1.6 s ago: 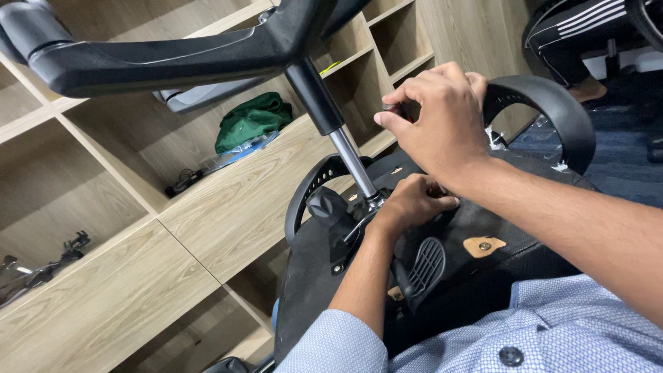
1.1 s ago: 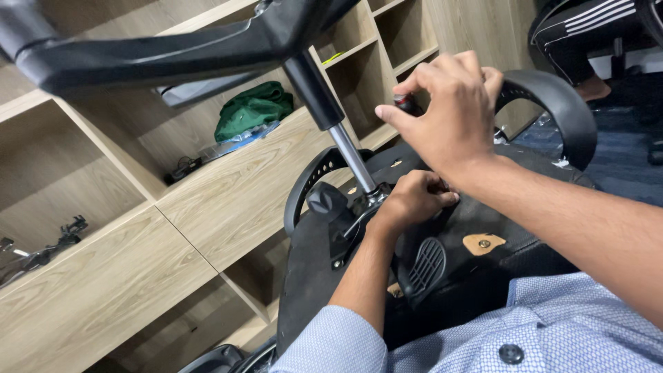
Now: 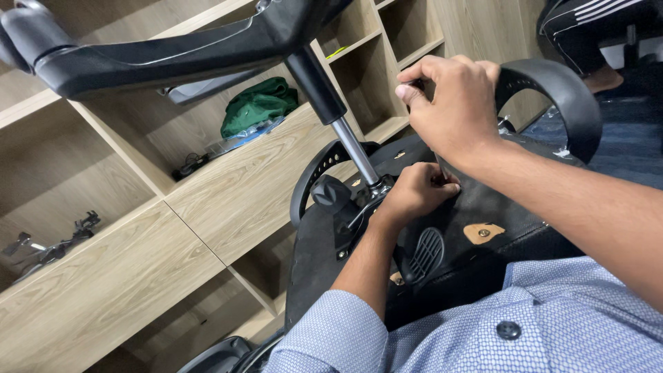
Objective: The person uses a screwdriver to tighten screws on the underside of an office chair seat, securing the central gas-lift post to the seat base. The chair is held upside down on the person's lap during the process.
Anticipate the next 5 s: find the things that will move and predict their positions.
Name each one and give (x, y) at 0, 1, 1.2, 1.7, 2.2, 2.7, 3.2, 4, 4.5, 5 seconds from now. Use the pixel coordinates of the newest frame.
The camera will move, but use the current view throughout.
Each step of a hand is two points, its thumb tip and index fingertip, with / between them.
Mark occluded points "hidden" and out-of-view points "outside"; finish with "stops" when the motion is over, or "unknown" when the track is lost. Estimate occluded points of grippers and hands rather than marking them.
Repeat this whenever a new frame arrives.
red and black screwdriver: (427, 93) (427, 94) (423, 101) (422, 95) (417, 100) (421, 98) (416, 104) (420, 111) (436, 87) (428, 69)
left hand: (456, 191)/(455, 186) (459, 189)/(453, 184) (459, 190)/(456, 184) (460, 190)/(455, 185) (460, 173)/(454, 186) (461, 188)/(456, 183) (458, 190)/(450, 184) (464, 187)/(456, 171) (469, 188)/(444, 187) (449, 167)/(432, 167)
right hand: (400, 92)/(403, 87) (398, 98)/(406, 88) (408, 94)/(408, 78) (395, 100)/(408, 92) (390, 107)/(407, 98) (398, 99)/(397, 94) (394, 108)/(394, 104) (398, 113)/(405, 95) (425, 92)/(423, 73) (417, 73)/(415, 51)

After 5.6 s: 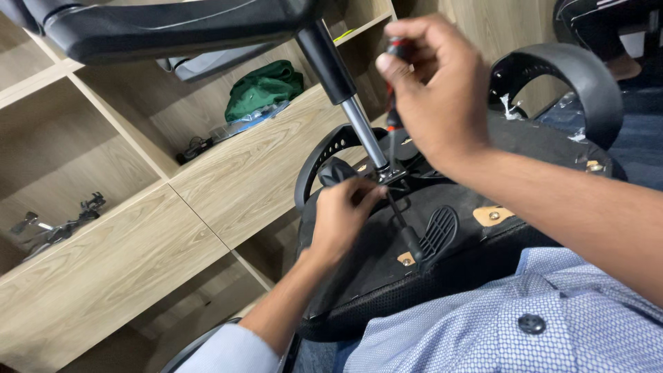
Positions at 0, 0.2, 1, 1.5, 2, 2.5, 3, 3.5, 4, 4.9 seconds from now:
red and black screwdriver: (394, 107) (355, 136) (337, 175) (332, 162) (337, 160) (340, 164) stops
black office chair: (397, 183) (397, 183) (411, 163) (408, 160) (407, 161) (410, 159) (409, 163) (415, 167) (411, 167) (403, 173)
left hand: (384, 192)/(378, 189) (380, 224)/(370, 213) (338, 229)/(347, 245) (325, 229)/(338, 242) (317, 236)/(326, 245) (325, 237)/(344, 247) (328, 254)/(341, 286) (330, 261)/(340, 297) (331, 260)/(338, 300) (328, 259)/(343, 293)
right hand: (384, 59)/(388, 31) (339, 100)/(341, 78) (319, 145)/(322, 130) (316, 140)/(320, 127) (328, 136)/(330, 125) (324, 140)/(328, 128) (325, 144)/(326, 132) (324, 146)/(325, 134) (322, 149)/(324, 138) (327, 150)/(331, 141)

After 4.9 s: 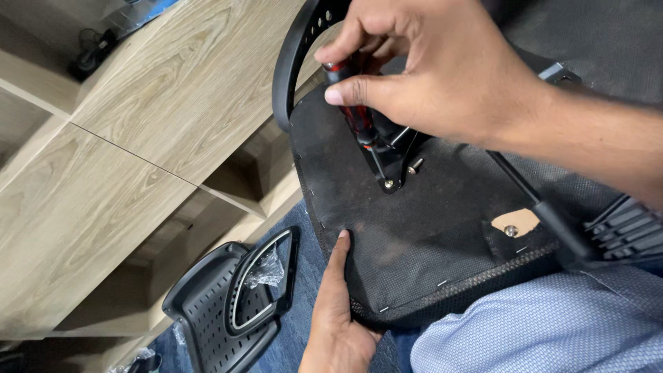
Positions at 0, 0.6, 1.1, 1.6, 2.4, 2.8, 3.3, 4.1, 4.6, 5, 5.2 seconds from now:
red and black screwdriver: (358, 120) (354, 124) (357, 124) (397, 88) (347, 155) (359, 160) (351, 164) (337, 171) (340, 165) (347, 145) (344, 171)
black office chair: (466, 104) (463, 107) (462, 113) (508, 123) (445, 116) stops
left hand: (345, 232)/(366, 256) (343, 239)/(366, 258) (325, 236)/(356, 237) (379, 262)/(404, 252) (363, 280)/(397, 286) (401, 228)/(376, 199) (400, 209)/(394, 198) (406, 207)/(393, 204) (402, 203)/(393, 197) stops
right hand: (332, 87)/(337, 66) (327, 97)/(322, 68) (347, 99)/(345, 75) (373, 39)/(360, 9) (321, 126)/(314, 103) (315, 134)/(327, 106) (327, 144)/(324, 128) (310, 155)/(304, 142) (312, 139)/(304, 129) (304, 156)/(301, 138) (317, 147)/(309, 128)

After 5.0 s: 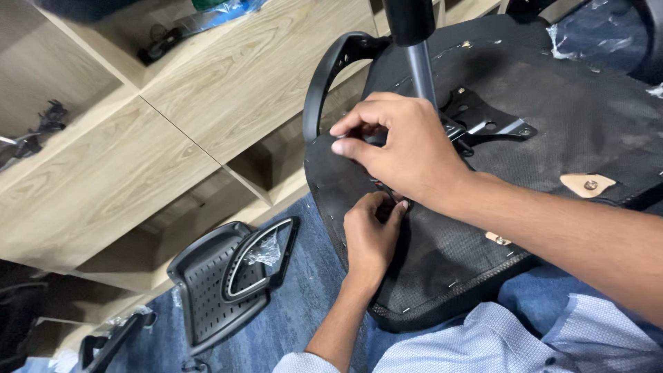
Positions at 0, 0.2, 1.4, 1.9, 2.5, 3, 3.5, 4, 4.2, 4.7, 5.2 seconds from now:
red and black screwdriver: (375, 143) (369, 164) (378, 157) (370, 168) (362, 162) stops
right hand: (339, 146)/(339, 132) (351, 141)/(346, 125) (365, 129)/(360, 114) (344, 143)/(349, 124) (345, 137)/(347, 121) (345, 133)/(352, 118) (342, 136)/(353, 118) (341, 137)/(347, 124) (348, 129)/(352, 113) (340, 137)/(355, 121) (342, 136)/(358, 116)

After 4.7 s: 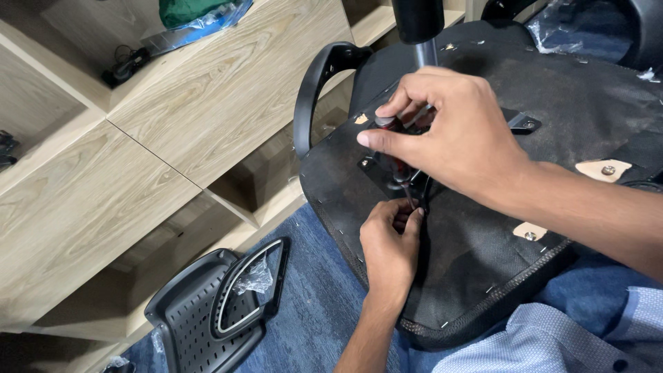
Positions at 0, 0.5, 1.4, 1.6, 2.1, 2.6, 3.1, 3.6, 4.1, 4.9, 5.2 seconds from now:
red and black screwdriver: (398, 165) (400, 162) (392, 161) (395, 167) (395, 167) (389, 163) (389, 158) (386, 160) (392, 161) (391, 152) (389, 164)
right hand: (371, 137)/(385, 118) (374, 135)/(387, 113) (377, 134)/(370, 119) (366, 142)/(376, 119) (362, 140)/(370, 124) (371, 135)/(364, 119) (372, 130)/(367, 113) (363, 132)/(367, 117) (363, 123)/(371, 111) (372, 118)/(371, 93) (358, 134)/(374, 120)

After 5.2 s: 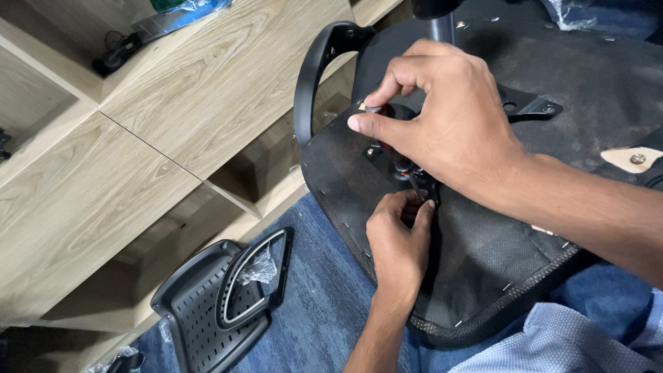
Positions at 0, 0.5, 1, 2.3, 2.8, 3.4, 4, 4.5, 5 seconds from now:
red and black screwdriver: (396, 155) (402, 159) (396, 161) (408, 152) (402, 160) (397, 155) (396, 161) (397, 150) (411, 139)
right hand: (362, 123)/(379, 107) (369, 129)/(384, 108) (372, 124)/(374, 101) (373, 117)/(392, 99) (371, 118)/(373, 95) (380, 116)/(379, 103) (372, 131)/(369, 112) (380, 120)/(370, 104) (395, 103)/(396, 90)

